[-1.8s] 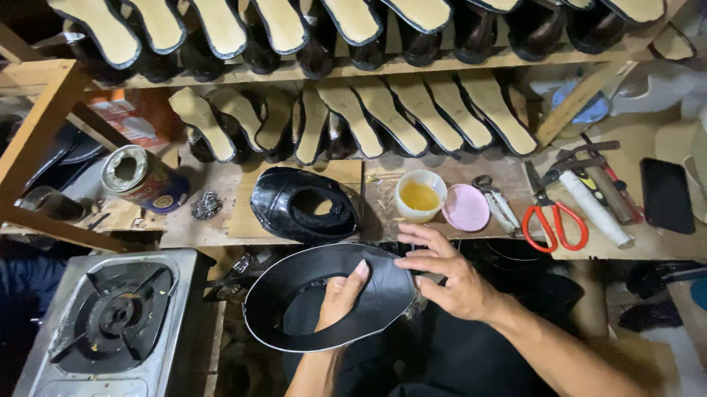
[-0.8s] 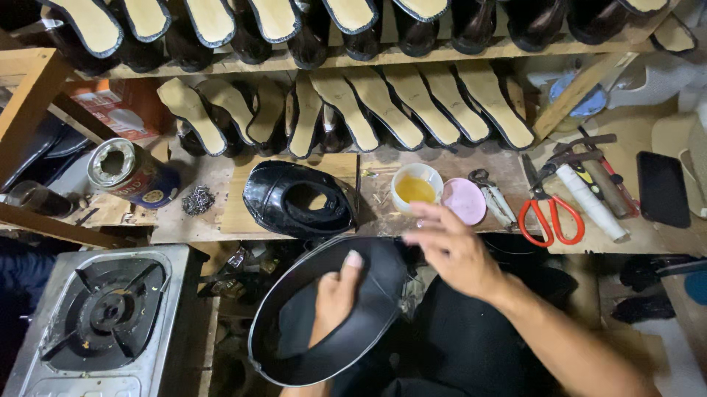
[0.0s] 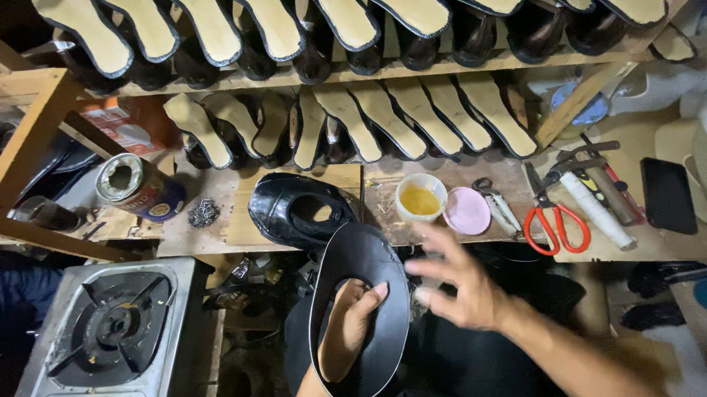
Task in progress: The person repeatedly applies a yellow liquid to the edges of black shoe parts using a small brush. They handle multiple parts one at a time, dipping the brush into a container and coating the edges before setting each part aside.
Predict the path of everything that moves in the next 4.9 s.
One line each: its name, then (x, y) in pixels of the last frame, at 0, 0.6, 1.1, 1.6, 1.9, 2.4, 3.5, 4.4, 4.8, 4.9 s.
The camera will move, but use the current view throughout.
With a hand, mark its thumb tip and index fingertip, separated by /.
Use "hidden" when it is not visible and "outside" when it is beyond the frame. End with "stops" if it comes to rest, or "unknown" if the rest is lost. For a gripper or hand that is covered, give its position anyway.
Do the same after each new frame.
black leather shoe upper: (360, 309) (375, 305) (378, 295) (378, 278) (388, 281) (381, 285) (552, 332) (547, 284) stops
left hand: (382, 288)/(378, 304) (395, 276)/(404, 285) (400, 291)/(393, 307) (396, 273)/(406, 270) (400, 279)/(410, 277) (405, 278)/(411, 285) (351, 271)/(357, 256) (345, 295)/(351, 283) (341, 272)/(326, 241) (348, 270)/(329, 235)
right hand: (422, 293)/(411, 269) (437, 299)/(426, 290) (439, 292)/(424, 279) (431, 326)/(422, 320) (434, 337)/(425, 337) (443, 321)/(431, 321) (564, 372)/(596, 352) (506, 278)/(566, 298) (519, 296)/(558, 293) (523, 298)/(557, 290)

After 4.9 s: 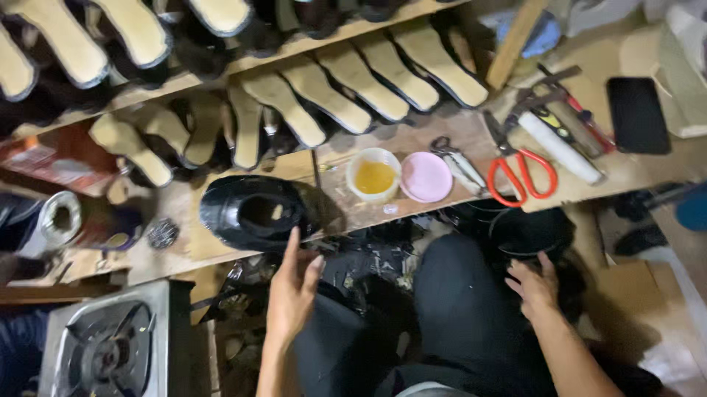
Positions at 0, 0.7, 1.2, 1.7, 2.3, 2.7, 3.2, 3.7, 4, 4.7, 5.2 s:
black leather shoe upper: (257, 212) (239, 279) (278, 316) (355, 307) (365, 313) (366, 313) (371, 311) (356, 316) (353, 309) (337, 303) (330, 284)
left hand: (318, 262)/(293, 230) (277, 293)/(274, 290) (292, 296)/(289, 284) (350, 265)/(358, 265) (363, 265)/(372, 255) (362, 269)/(365, 251) (361, 253)/(366, 249) (357, 254)/(365, 250) (338, 240)/(349, 237) (357, 284)/(359, 295) (354, 261)/(368, 263)
right hand: (505, 250)/(540, 234) (448, 231)/(448, 210) (368, 210)/(373, 179) (394, 281)/(375, 262) (408, 269)/(385, 268) (405, 279)/(384, 280) (395, 270)/(383, 245) (403, 279)/(386, 279) (402, 294)/(386, 287) (378, 207)/(388, 197) (399, 278)/(378, 280)

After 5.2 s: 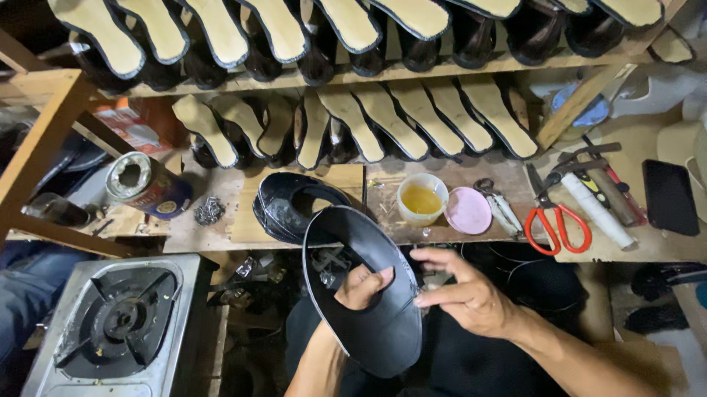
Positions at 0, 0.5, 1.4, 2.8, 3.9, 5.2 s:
black leather shoe upper: (362, 290) (355, 289) (328, 307) (339, 325) (366, 309) (377, 279)
left hand: (388, 274)/(400, 279) (383, 273)/(392, 278) (376, 289)/(385, 300) (379, 278)/(389, 301) (383, 291)/(378, 307) (388, 270)/(391, 281)
right hand: (430, 298)/(413, 294) (421, 298)/(410, 265) (428, 294)/(415, 272) (435, 306)/(418, 297) (417, 276)/(403, 258) (423, 336)/(413, 329)

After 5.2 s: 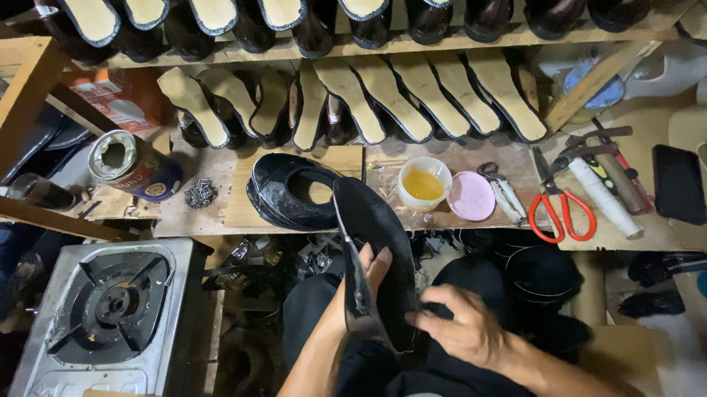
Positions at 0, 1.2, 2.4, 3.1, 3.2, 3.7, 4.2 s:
black leather shoe upper: (376, 265) (342, 265) (592, 353) (554, 320) (553, 321) (558, 322) (560, 324)
left hand: (387, 256)/(389, 266) (366, 250)/(372, 254) (395, 293)/(401, 281) (378, 301)/(383, 289) (377, 302)/(382, 290) (376, 303)/(380, 294) (378, 304)/(380, 295)
right hand: (422, 323)/(413, 317) (425, 330)/(432, 280) (575, 350)/(649, 362) (538, 321)/(593, 342) (549, 322)/(592, 339) (563, 337)/(593, 342) (564, 339)/(602, 345)

